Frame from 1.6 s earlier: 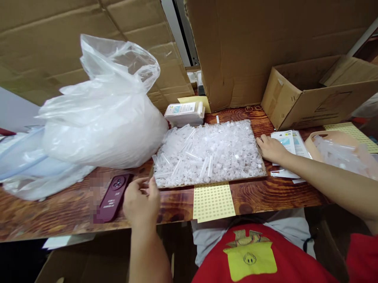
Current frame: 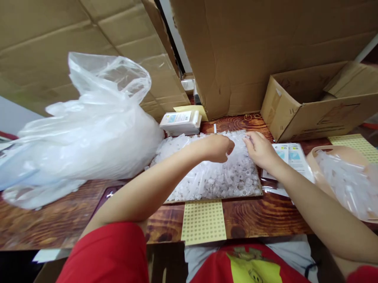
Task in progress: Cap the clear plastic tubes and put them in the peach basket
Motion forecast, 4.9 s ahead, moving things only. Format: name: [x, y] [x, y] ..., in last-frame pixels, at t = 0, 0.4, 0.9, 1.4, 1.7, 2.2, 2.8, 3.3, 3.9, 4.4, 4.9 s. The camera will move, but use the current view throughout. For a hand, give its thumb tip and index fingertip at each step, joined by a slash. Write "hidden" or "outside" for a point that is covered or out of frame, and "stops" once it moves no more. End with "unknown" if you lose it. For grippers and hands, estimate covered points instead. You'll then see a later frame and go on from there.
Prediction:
cardboard tray of clear tubes and caps: [211, 170] [211, 170] [211, 170] [211, 170] [211, 170] [211, 170] [211, 170] [203, 165] [210, 164] [214, 170] [219, 172]
stack of printed packaging sleeves: [289, 161] [289, 161] [281, 162] [295, 161] [291, 165] [288, 160] [287, 166] [293, 177] stops
left hand: [222, 156]/[228, 155] [211, 158]/[212, 152] [256, 160]/[257, 158] [266, 155]/[267, 149] [268, 153]/[268, 150] [202, 153]/[207, 148] [141, 167]/[138, 167] [143, 193]/[143, 197] [143, 204]/[137, 215] [164, 229]/[157, 245] [204, 240]/[198, 260]
right hand: [244, 139]/[242, 138] [225, 146]/[224, 133] [276, 173]/[290, 155] [309, 166]/[316, 153] [301, 168]/[308, 161] [277, 171]/[286, 158] [268, 180]/[271, 173] [253, 197]/[249, 199] [272, 177]/[267, 183] [273, 154]/[272, 159] [265, 134]/[268, 141]

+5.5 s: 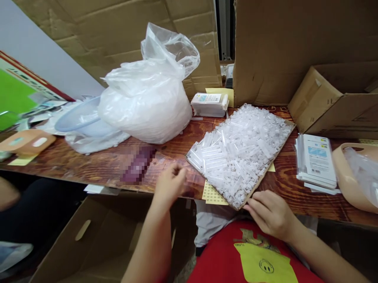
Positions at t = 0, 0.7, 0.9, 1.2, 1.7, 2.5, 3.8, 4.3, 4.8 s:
cardboard tray of clear tubes and caps: [241, 153] [242, 153] [243, 154] [248, 155] [261, 150] [263, 144] stops
left hand: [188, 171]/[185, 175] [189, 164]/[193, 155] [191, 165]/[194, 155] [200, 171]/[204, 160] [230, 188]/[222, 179] [232, 181]/[226, 175] [206, 178]/[206, 177] [187, 135]/[180, 134] [190, 129]/[189, 130]
right hand: [250, 204]/[248, 206] [243, 209]/[244, 208] [250, 209]/[250, 209] [267, 211]/[267, 213] [302, 205]/[300, 204] [310, 188]/[311, 188] [266, 187]/[264, 188] [267, 191]/[267, 193] [266, 188]/[265, 190]

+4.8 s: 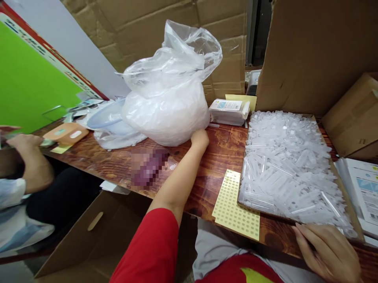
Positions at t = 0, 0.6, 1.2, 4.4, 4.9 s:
peach plastic basket: outside outside outside hidden [236, 140]
clear plastic tube: [214, 126] [228, 119] hidden hidden hidden
left hand: [206, 135]/[205, 136] [224, 125]/[226, 122] [278, 151]/[280, 142] unknown
right hand: [296, 226]/[296, 230] [299, 223]/[298, 226] [302, 222]/[303, 225] [272, 187]/[272, 190] [343, 192]/[338, 196]

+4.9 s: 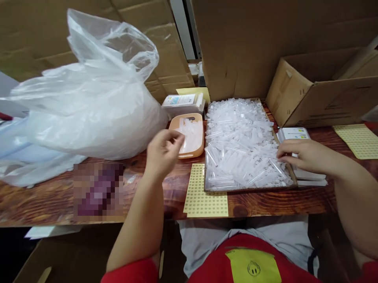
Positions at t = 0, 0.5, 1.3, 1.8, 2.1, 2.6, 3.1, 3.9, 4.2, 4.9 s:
clear plastic tube: hidden hidden [255, 140] [247, 136] [234, 128] [245, 123] [245, 128] [226, 117] hidden hidden
left hand: [185, 138]/[183, 140] [241, 162]/[239, 157] [257, 144]/[254, 146] [246, 140]/[242, 140] [237, 129]/[234, 127] [245, 127]/[242, 129] [249, 133]/[240, 130] [221, 123]/[222, 122] [203, 123]/[201, 120] [247, 144]/[248, 144]
right hand: [278, 156]/[277, 160] [261, 158]/[259, 161] [259, 139]/[262, 138] [249, 133]/[253, 135] [244, 120]/[239, 120] [253, 119]/[252, 115] [249, 124]/[253, 129] [253, 117]/[256, 130] [273, 143]/[269, 146] [262, 142]/[264, 140]

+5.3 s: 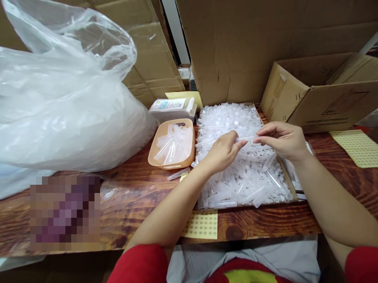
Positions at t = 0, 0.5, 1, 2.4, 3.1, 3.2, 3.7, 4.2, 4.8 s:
clear plastic tube: [245, 140] [244, 138] [236, 133] [235, 133] [234, 137] [236, 139] hidden hidden hidden
left hand: [246, 141]/[236, 146] [243, 138]/[231, 145] [238, 134]/[224, 142] [237, 136]/[235, 142] [236, 141]/[232, 145] [236, 142]/[233, 145] [183, 129]/[180, 132] [219, 149]/[222, 145] [234, 134]/[232, 133]
right hand: [252, 140]/[258, 136] [253, 139]/[254, 138] [242, 131]/[248, 137] [238, 131]/[242, 132] [234, 133]/[244, 140] [233, 131]/[245, 142] [254, 148]/[258, 152] [264, 155]/[259, 157] [262, 159]/[256, 163]

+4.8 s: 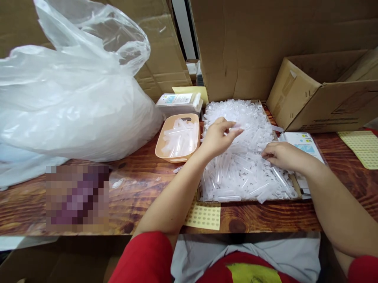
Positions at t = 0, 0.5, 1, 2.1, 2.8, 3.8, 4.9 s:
clear plastic tube: [235, 130] [235, 131] [249, 135] [237, 121] [245, 127] [250, 131] [249, 132]
left hand: [240, 130]/[239, 128] [250, 135]/[240, 133] [254, 131]/[242, 136] [237, 119]/[235, 122] [245, 128]/[230, 130] [254, 129]/[236, 132] [254, 131]/[237, 133]
right hand: [267, 157]/[261, 160] [267, 132]/[271, 130] [262, 134]/[265, 134] [253, 148]/[248, 149] [256, 128]/[258, 123] [251, 131]/[255, 135] [251, 128]/[253, 136]

